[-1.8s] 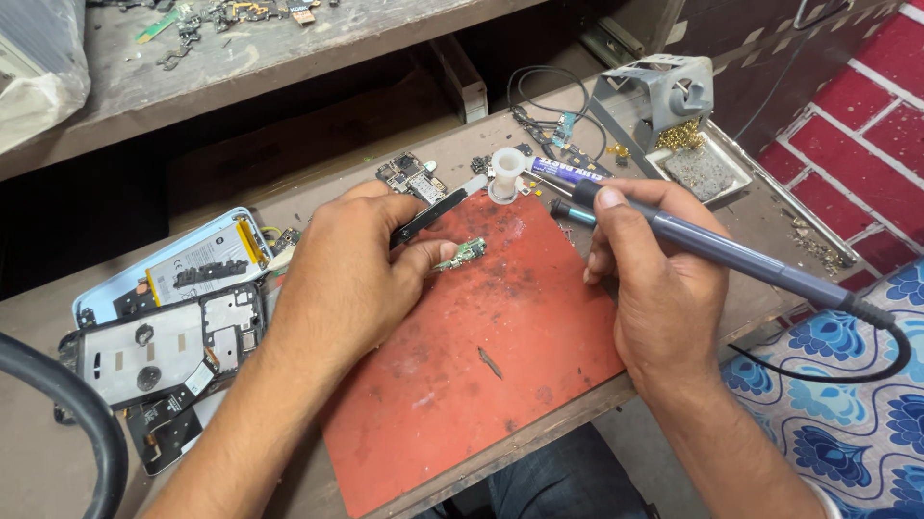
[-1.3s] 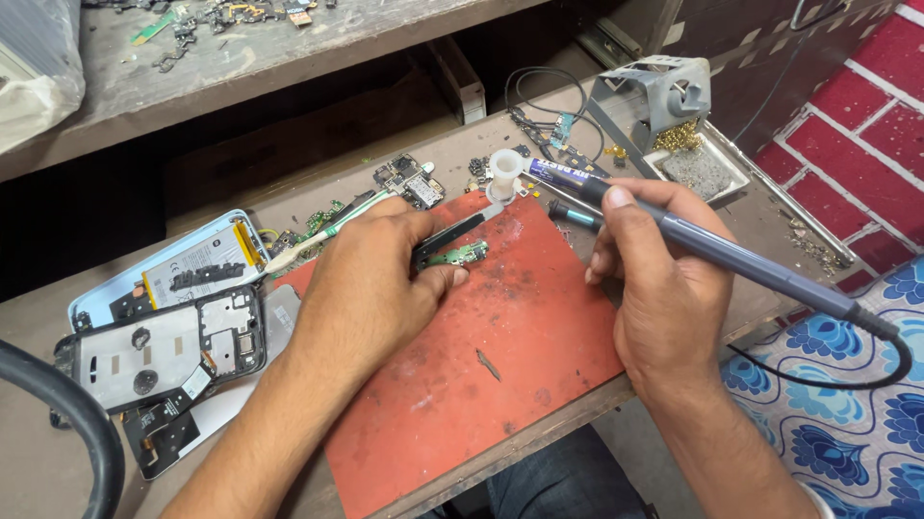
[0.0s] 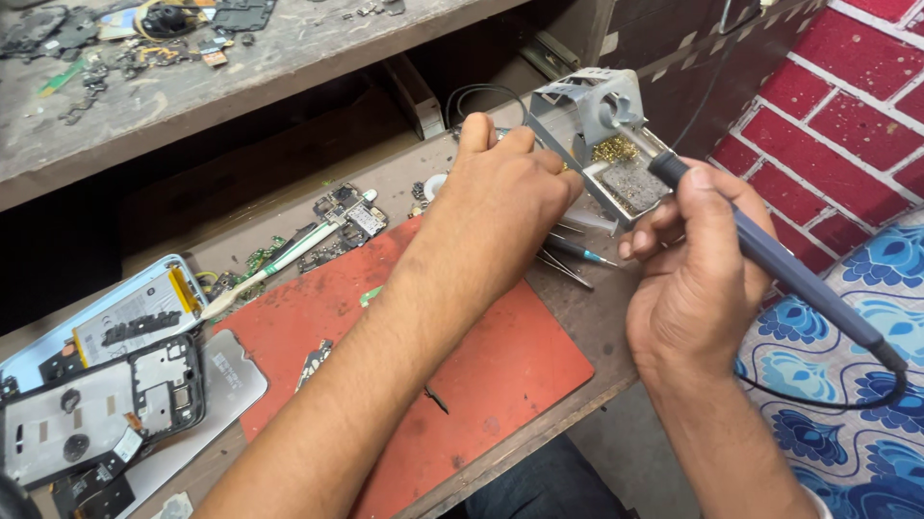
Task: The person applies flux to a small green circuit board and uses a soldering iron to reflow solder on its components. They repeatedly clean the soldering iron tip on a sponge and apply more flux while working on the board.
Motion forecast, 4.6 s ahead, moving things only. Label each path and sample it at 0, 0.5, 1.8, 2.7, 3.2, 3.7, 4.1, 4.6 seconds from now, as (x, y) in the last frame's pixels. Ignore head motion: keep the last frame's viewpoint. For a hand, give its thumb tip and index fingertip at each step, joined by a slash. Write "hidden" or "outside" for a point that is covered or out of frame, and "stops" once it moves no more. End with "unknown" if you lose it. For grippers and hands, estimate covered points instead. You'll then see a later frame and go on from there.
blue-grey soldering iron: (765, 251) (777, 251) (566, 277) (564, 278) (576, 271) (784, 290) (857, 248) (826, 185)
flux syringe with blue label: (570, 212) (522, 61) (273, 231) (269, 243) (239, 231) (523, 149) (578, 188) (582, 189)
left hand: (534, 204)/(552, 200) (516, 88)/(515, 48) (314, 245)/(174, 134) (316, 246)/(200, 155) (286, 233)/(140, 146) (482, 162)/(536, 126) (538, 163)/(570, 159) (531, 144)/(588, 86)
right hand: (705, 177)/(685, 174) (735, 181)/(708, 171) (460, 285)/(456, 274) (459, 286)/(455, 274) (472, 276)/(466, 266) (733, 205)/(721, 179) (781, 188)/(771, 168) (707, 169)/(699, 157)

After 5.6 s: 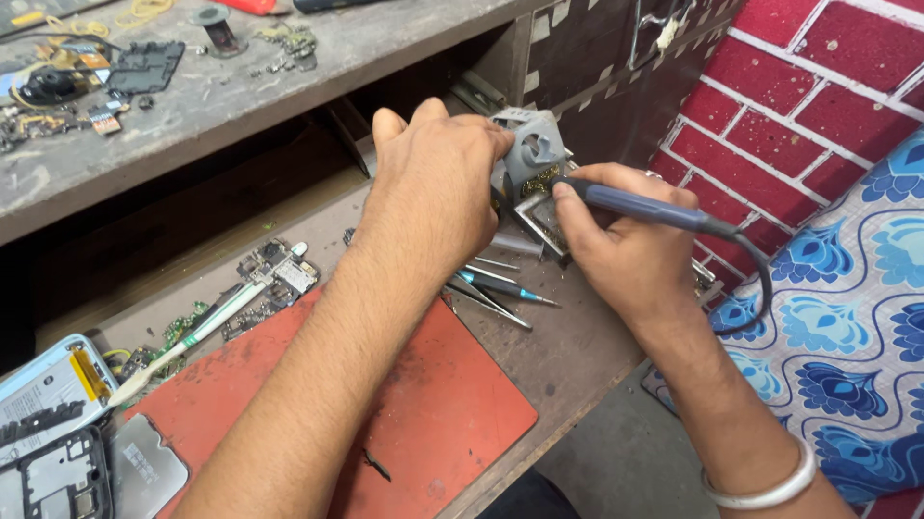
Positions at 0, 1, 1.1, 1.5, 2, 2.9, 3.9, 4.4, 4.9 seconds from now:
blue-grey soldering iron: (635, 206) (629, 201) (627, 203) (631, 204) (638, 195) (636, 202) (583, 240) (545, 247) (544, 244)
white solder wire spool: (369, 245) (369, 245) (369, 245) (369, 245) (369, 245) (369, 245) (342, 225) (327, 253) (351, 261)
left hand: (467, 192)/(504, 146) (468, 200)/(505, 147) (467, 200)/(504, 149) (481, 194)/(506, 155) (475, 196)/(506, 154) (474, 196)/(504, 151) (335, 250)/(339, 208) (323, 289)/(309, 220) (346, 301)/(325, 226)
right hand: (559, 184)/(564, 174) (550, 190)/(553, 176) (556, 184)/(560, 172) (551, 191)/(555, 177) (559, 183)/(561, 177) (561, 184)/(565, 180) (531, 219)/(514, 234) (465, 253)/(462, 246) (467, 245)/(466, 249)

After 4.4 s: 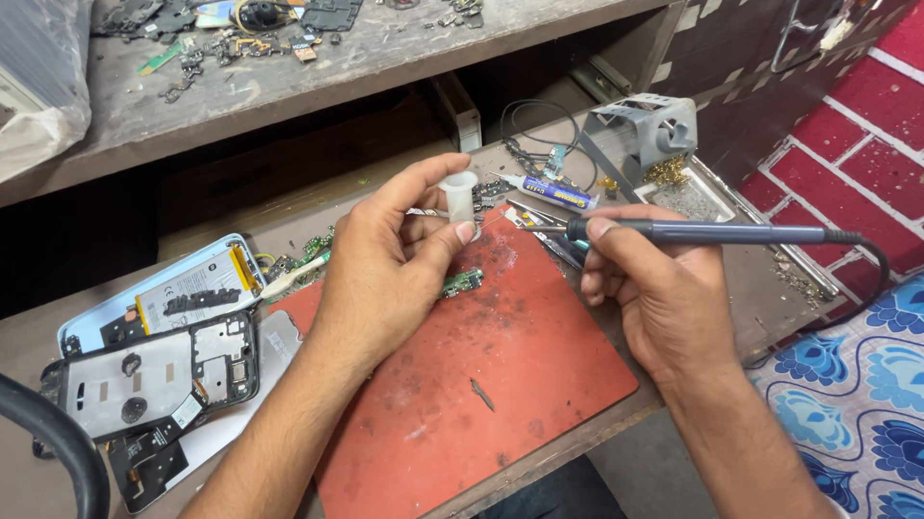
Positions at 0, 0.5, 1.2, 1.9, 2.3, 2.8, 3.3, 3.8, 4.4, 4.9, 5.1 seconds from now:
blue-grey soldering iron: (693, 234) (692, 230) (689, 231) (696, 232) (720, 234) (809, 256) (809, 257) (655, 253) (598, 276) (598, 286) (597, 287)
black tweezers: (560, 255) (560, 255) (560, 255) (560, 255) (560, 255) (598, 276) (565, 232) (369, 230) (383, 238) stops
white solder wire spool: (461, 203) (479, 216) (481, 220) (445, 175) (439, 177) stops
left hand: (464, 232)/(465, 165) (483, 248)/(479, 173) (485, 250)/(480, 174) (453, 190)/(450, 160) (460, 193)/(454, 134) (577, 266)/(594, 263) (529, 227)/(547, 215) (400, 250)/(387, 237) (407, 258)/(390, 258) stops
right hand: (604, 225)/(598, 219) (608, 218)/(602, 223) (607, 220)/(601, 225) (613, 219)/(607, 222) (644, 211)/(634, 207) (761, 194)/(746, 205) (768, 193)/(743, 198) (545, 253)/(541, 243) (489, 294)/(487, 280) stops

